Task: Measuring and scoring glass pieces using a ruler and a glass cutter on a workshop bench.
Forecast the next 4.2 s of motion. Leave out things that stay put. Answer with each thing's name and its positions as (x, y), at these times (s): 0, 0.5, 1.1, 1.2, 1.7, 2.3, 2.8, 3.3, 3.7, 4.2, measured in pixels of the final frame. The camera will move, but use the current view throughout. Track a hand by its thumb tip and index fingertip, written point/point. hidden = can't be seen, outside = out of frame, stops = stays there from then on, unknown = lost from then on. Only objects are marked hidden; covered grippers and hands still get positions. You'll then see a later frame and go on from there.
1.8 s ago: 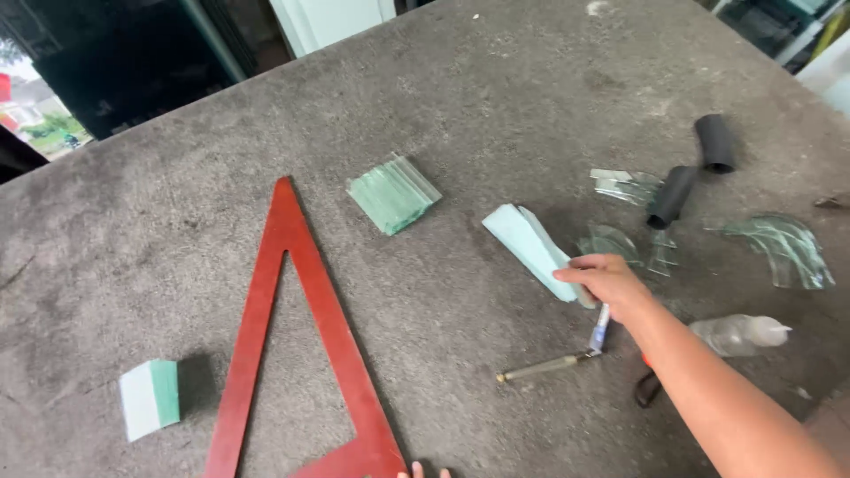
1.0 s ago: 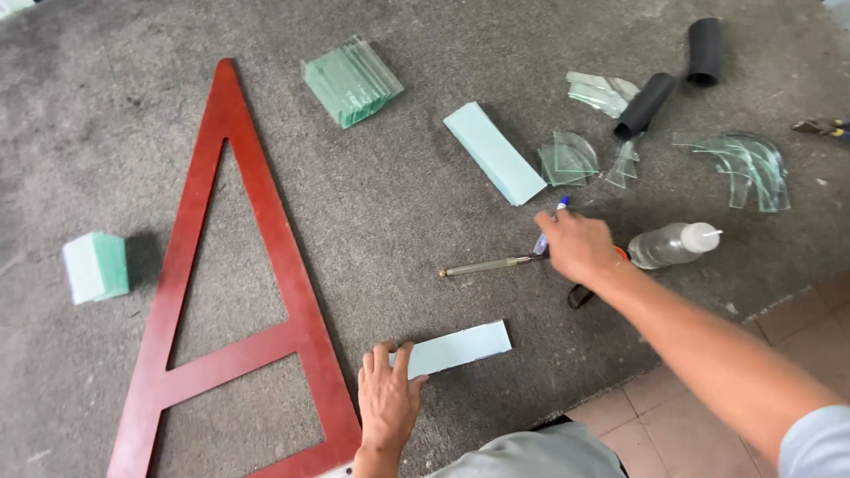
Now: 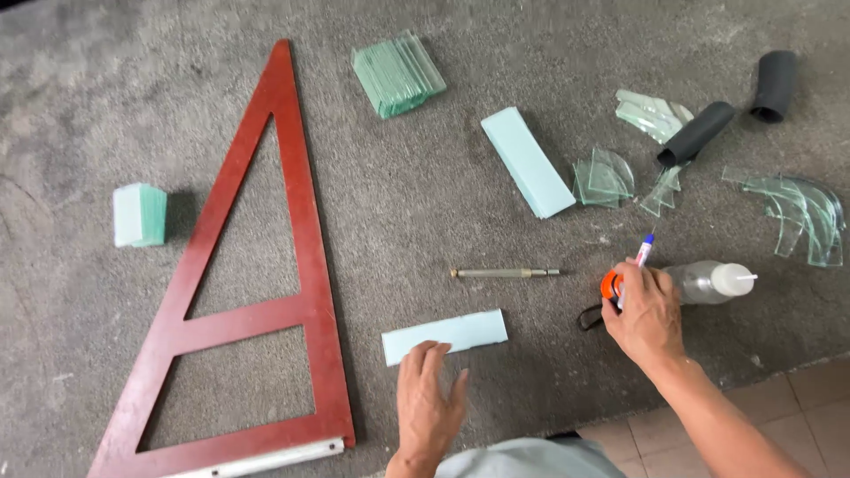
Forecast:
blue and white marker: (636, 268) (517, 368) (554, 385) (549, 365) (515, 329) (477, 380) (474, 375) (469, 373) (475, 357) (459, 328)
orange tape measure: (616, 287) (482, 390) (351, 415) (335, 405) (348, 377) (357, 373) (365, 368) (364, 367) (360, 366) (358, 358)
left hand: (462, 378)/(449, 348) (467, 382)/(476, 353) (377, 400)/(358, 401) (359, 390)/(338, 388) (367, 370)/(347, 358) (378, 366)/(364, 354) (383, 365)/(367, 354) (382, 365)/(367, 356) (379, 365)/(365, 355) (372, 365)/(362, 358)
right hand: (612, 303)/(619, 269) (479, 418)/(494, 365) (511, 399)/(531, 392) (509, 371)/(525, 367) (483, 337)/(498, 331) (476, 377)/(470, 355) (453, 366)/(452, 358) (449, 367)/(447, 362) (452, 350)/(451, 343) (443, 338)/(444, 336)

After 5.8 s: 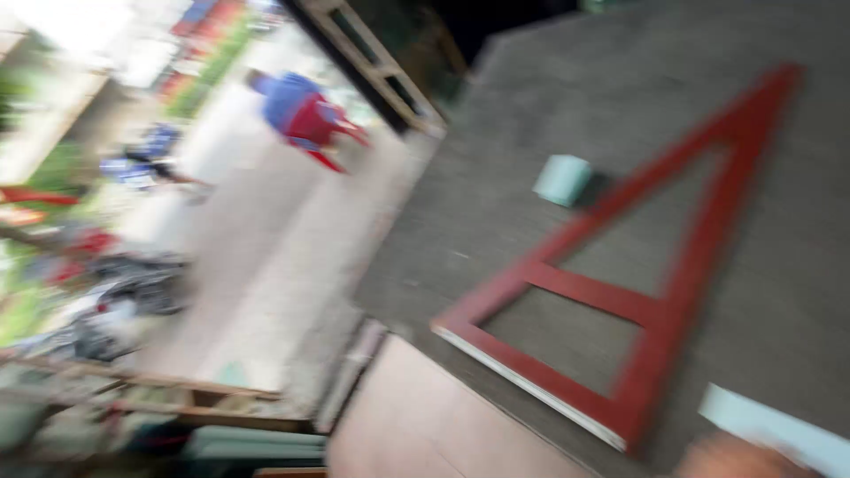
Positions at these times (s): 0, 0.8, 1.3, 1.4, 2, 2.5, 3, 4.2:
red triangular set square: (594, 295) (590, 288) (626, 302) (628, 298) (659, 288) (664, 290) (657, 285) (636, 278)
pale blue glass strip: (784, 432) (775, 404) (742, 419) stops
pen-style glass cutter: outside outside outside outside (804, 474) (808, 470) (801, 463) outside
left hand: (584, 372)/(572, 327) (563, 427)/(554, 374) (602, 442)/(600, 393) (602, 436)/(600, 387) (615, 424)/(608, 371) (667, 449)/(671, 383) (681, 441)/(678, 386) (671, 433)/(669, 388)
right hand: (798, 395)/(836, 366) outside outside outside (728, 470)/(727, 467) (730, 464)/(727, 462) (729, 456)/(728, 454) (797, 462)/(787, 447)

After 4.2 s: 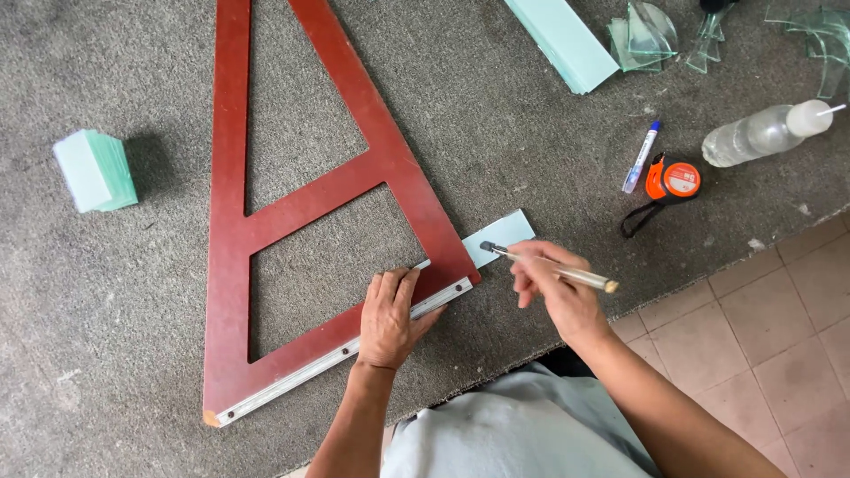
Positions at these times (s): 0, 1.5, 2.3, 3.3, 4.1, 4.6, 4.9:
red triangular set square: (313, 200) (292, 207) (306, 243) (329, 230) stops
pale blue glass strip: (471, 248) (471, 248) (483, 247) (513, 261) (548, 215) stops
blue and white marker: (641, 157) (641, 157) (641, 157) (641, 157) (663, 120) (693, 170) (665, 257)
orange tape measure: (675, 179) (675, 179) (675, 179) (675, 179) (675, 179) (681, 175) (635, 257)
pen-style glass cutter: (549, 267) (512, 297) (614, 146) stops
left hand: (444, 306)/(417, 273) (439, 305)/(412, 271) (450, 333)/(412, 293) (499, 289)/(477, 263) (475, 235)/(455, 202) unknown
right hand: (519, 259)/(506, 252) (490, 284)/(504, 293) (518, 245)/(500, 217) (538, 271)/(518, 227) (656, 120)/(652, 113) (656, 204)/(682, 167) (599, 285)/(641, 241)

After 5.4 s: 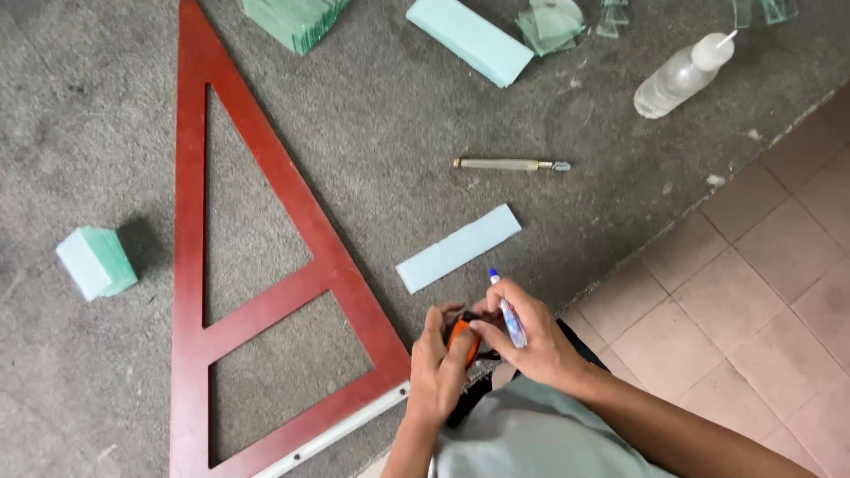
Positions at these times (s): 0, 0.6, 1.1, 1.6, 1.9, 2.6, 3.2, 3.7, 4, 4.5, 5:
red triangular set square: (264, 311) (264, 311) (264, 311) (264, 311) (264, 311) (264, 311) (264, 311) (264, 311) (264, 311) (287, 295) (298, 264)
blue and white marker: (507, 309) (550, 218) (544, 216) (524, 259) (510, 253) (508, 249) (523, 300) (610, 130) (608, 110) (569, 109) (569, 109)
orange tape measure: (464, 340) (388, 293) (388, 289) (387, 288) (388, 287) (388, 286) (476, 277) (592, 132) (604, 119) (608, 113) (608, 113)
pen-style glass cutter: (511, 165) (511, 165) (511, 165) (511, 165) (511, 165) (511, 165) (511, 165) (511, 165) (511, 165) (525, 148) (477, 256)
left hand: (466, 335)/(461, 308) (404, 288)/(382, 287) (401, 284)/(381, 281) (401, 282)/(380, 280) (400, 283)/(379, 279) (400, 282)/(380, 280) (455, 259)/(463, 276) (452, 277)/(427, 239) (443, 285)/(417, 261) (393, 419)/(334, 374) (413, 363)/(370, 339)
right hand: (479, 333)/(494, 316) (518, 223)/(540, 213) (515, 220)/(531, 208) (487, 257)/(489, 252) (480, 253)/(478, 250) (478, 251)/(476, 248) (490, 305)/(486, 263) (589, 158)/(608, 110) (600, 139)/(619, 93) (541, 161)/(527, 148) (484, 277)/(482, 284)

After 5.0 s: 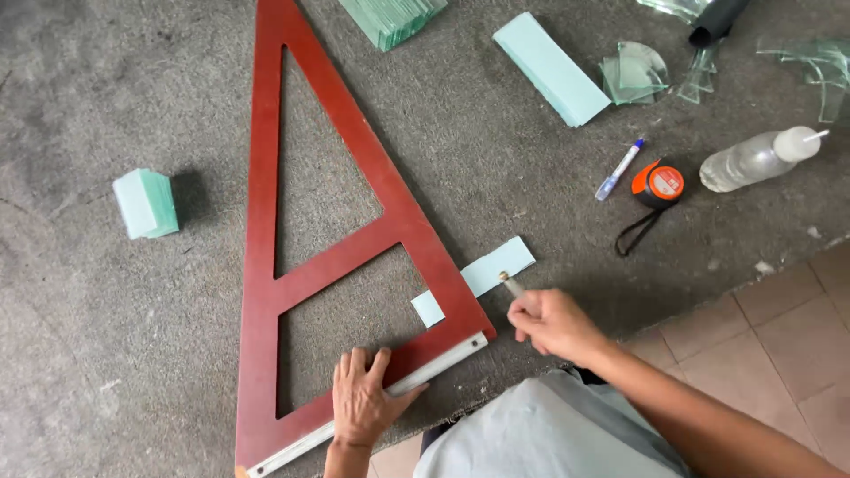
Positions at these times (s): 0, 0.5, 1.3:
left hand: (423, 385)/(385, 351) (434, 365)/(391, 331) (479, 330)/(448, 302)
right hand: (517, 317)/(513, 324) (498, 310)/(495, 316) (501, 301)/(500, 305)

